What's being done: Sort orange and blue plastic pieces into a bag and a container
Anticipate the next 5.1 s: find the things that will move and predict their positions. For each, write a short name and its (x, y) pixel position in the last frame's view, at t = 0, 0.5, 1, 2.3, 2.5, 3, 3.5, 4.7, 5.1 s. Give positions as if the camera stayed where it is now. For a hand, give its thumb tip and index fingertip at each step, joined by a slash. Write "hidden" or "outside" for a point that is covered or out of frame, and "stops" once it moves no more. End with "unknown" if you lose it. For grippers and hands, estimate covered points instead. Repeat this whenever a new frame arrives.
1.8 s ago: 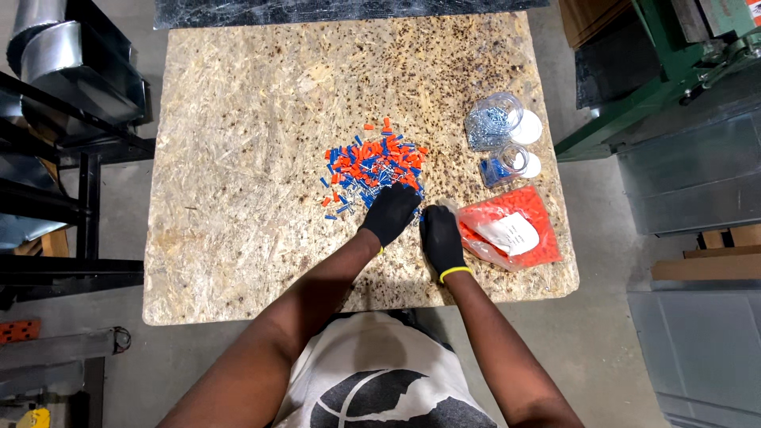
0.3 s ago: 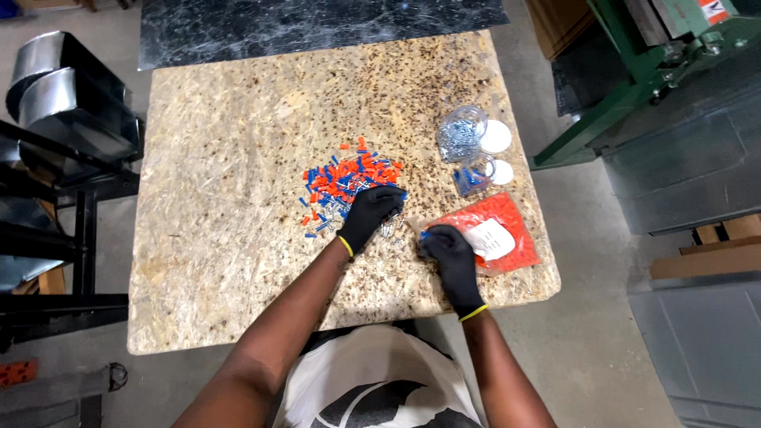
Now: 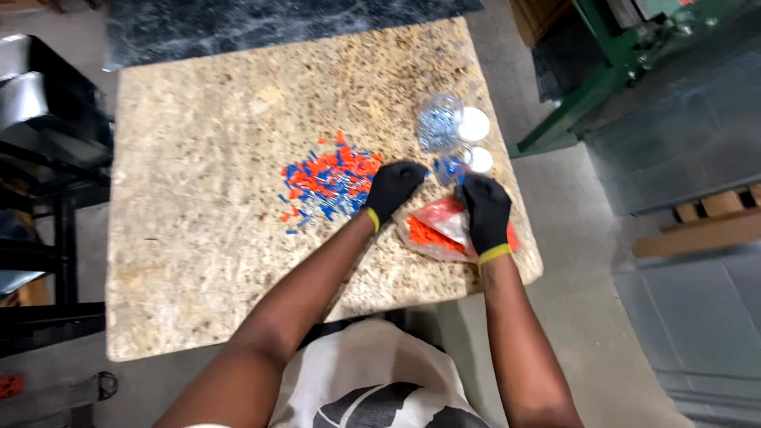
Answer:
left hand: (425, 171)/(424, 170) (460, 142)/(462, 142) (382, 172)/(386, 167) (330, 247)/(334, 236) (345, 250)/(344, 235) (330, 236)/(331, 222) (322, 248)/(325, 232) stops
right hand: (466, 181)/(467, 177) (477, 150)/(480, 142) (425, 234)/(412, 231) (351, 245)/(351, 236) (353, 245)/(352, 231) (356, 251)/(355, 229) (347, 250)/(347, 246) (355, 244)/(356, 250) (358, 245)/(355, 242)

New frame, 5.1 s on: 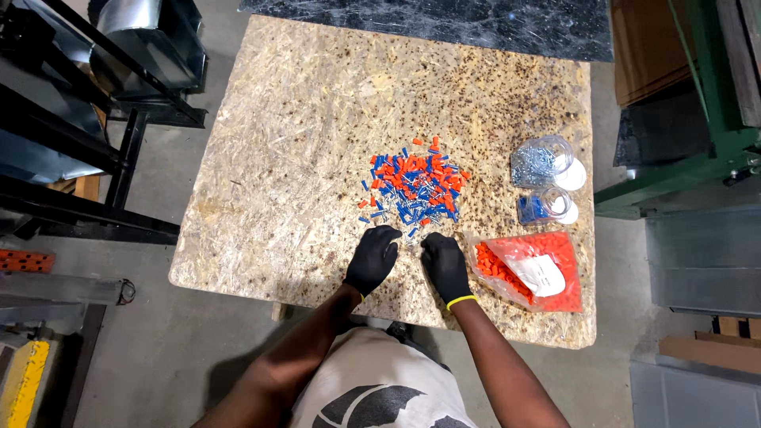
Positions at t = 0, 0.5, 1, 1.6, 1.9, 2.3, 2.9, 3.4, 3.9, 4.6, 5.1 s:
left hand: (394, 244)/(401, 234) (395, 242)/(401, 234) (396, 243)/(401, 235) (395, 244)/(400, 237) (396, 243)/(400, 237) (399, 242)/(402, 237) (406, 217)/(416, 207) (406, 222)/(411, 214) (408, 213)/(415, 203) (400, 212)/(408, 206) (406, 212)/(405, 207)
right hand: (424, 253)/(422, 250) (424, 247)/(421, 249) (425, 245)/(422, 247) (531, 186)/(532, 182) (559, 161)/(563, 158) (560, 161)/(563, 145) (413, 241)/(416, 225) (426, 239)/(430, 226) (430, 244)/(434, 232) (425, 247)/(425, 239) (427, 245)/(422, 236)

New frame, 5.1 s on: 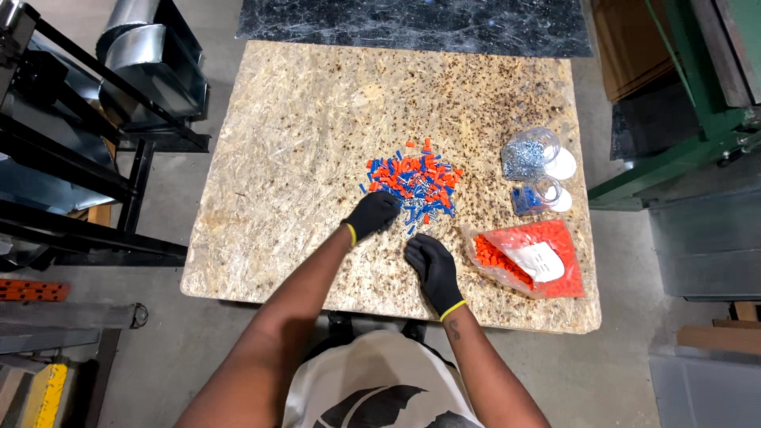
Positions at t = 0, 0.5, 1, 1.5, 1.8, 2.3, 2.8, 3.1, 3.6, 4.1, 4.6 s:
handful of blue plastic anchors: hidden (416, 225) (422, 235) (513, 208) (568, 193) hidden hidden hidden hidden hidden hidden
left hand: (400, 212)/(399, 207) (415, 214)/(421, 214) (409, 206)/(427, 197) (402, 220)/(407, 212) (415, 226)/(417, 214) (410, 220)/(414, 212) (412, 222)/(413, 218) (409, 229)/(413, 220) (400, 221)/(403, 208) (411, 214)/(412, 207) (417, 227)/(418, 220)
right hand: (423, 242)/(417, 234) (428, 219)/(413, 209) (428, 227)/(419, 216) (536, 200)/(519, 189) (600, 179)/(568, 172) (604, 179)/(567, 179) (472, 223)/(456, 218) (444, 235)/(425, 235) (439, 242)/(423, 235) (450, 246)/(431, 238) (442, 241)/(424, 234)

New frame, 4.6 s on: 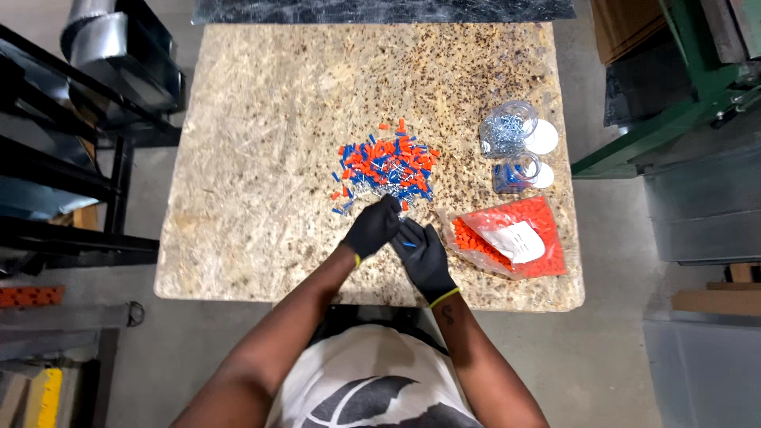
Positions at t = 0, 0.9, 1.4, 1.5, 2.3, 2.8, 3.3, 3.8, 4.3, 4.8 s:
handful of blue plastic anchors: (409, 245) (414, 245) (503, 196) (536, 179) hidden hidden hidden hidden hidden hidden
few blue plastic anchors: hidden hidden hidden hidden hidden hidden (383, 240) (382, 245) (422, 239) (532, 187)
left hand: (397, 214)/(398, 206) (401, 226)/(405, 212) (387, 225)/(388, 214) (385, 226)/(387, 216) (351, 226)/(355, 216) (334, 212)/(335, 208) (355, 220)/(355, 209) (353, 208)/(356, 206) (380, 203)/(387, 194) (408, 194)/(414, 186)
right hand: (426, 225)/(408, 219) (429, 230)/(412, 223) (532, 184)/(517, 178) (572, 165)/(547, 164) (590, 137)/(548, 134) (456, 200)/(446, 203) (395, 230)/(378, 221) (393, 234)/(380, 226) (443, 231)/(424, 219) (570, 183)/(537, 171)

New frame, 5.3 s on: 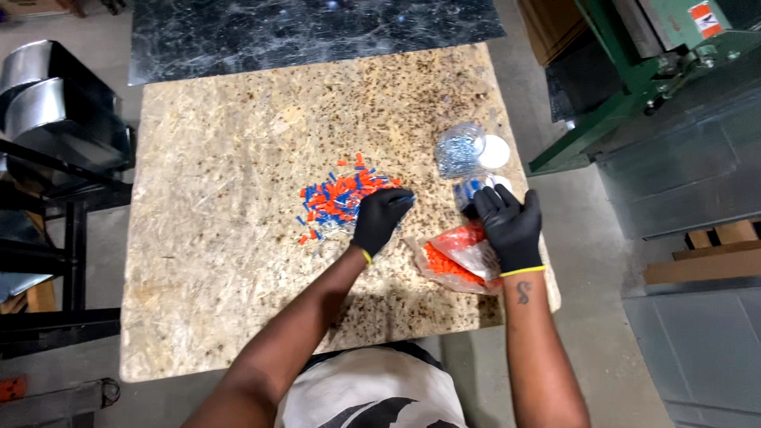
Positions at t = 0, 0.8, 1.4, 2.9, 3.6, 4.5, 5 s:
handful of orange wire nuts: hidden hidden hidden (331, 217) (379, 245) (382, 249) (381, 251)
left hand: (414, 200)/(413, 194) (400, 186)/(405, 170) (351, 218)/(347, 192) (331, 212)/(335, 203) (339, 191)/(342, 173) (342, 199)/(343, 187) (341, 207)/(340, 196)
right hand: (533, 188)/(497, 184) (489, 217)/(473, 210) (369, 222)/(367, 200) (363, 224)/(353, 218) (387, 227)/(371, 223) (390, 231)/(372, 228) (388, 232)/(370, 230)

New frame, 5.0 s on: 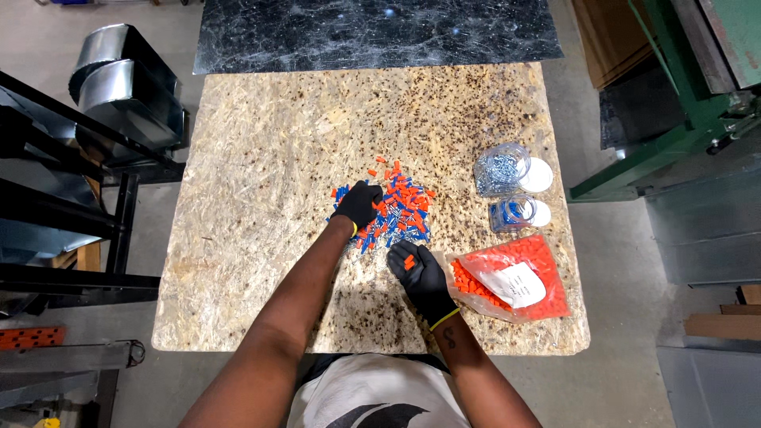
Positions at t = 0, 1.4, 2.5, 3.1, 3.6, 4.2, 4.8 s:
handful of orange wire nuts: (409, 263) (403, 239) (484, 298) (476, 280) hidden hidden hidden
orange wire nut: hidden hidden hidden hidden (370, 243) (384, 252) hidden
left hand: (374, 213)/(375, 203) (412, 224)/(412, 223) (466, 279)/(481, 264) (476, 260)/(473, 262) (373, 249)/(373, 236) (384, 253)/(384, 243) (405, 223)/(411, 209)
right hand: (418, 245)/(401, 240) (415, 225)/(400, 215) (500, 297)/(489, 282) (503, 299)/(492, 287) (447, 291)/(438, 282) (409, 262)/(397, 254) (433, 231)/(432, 219)

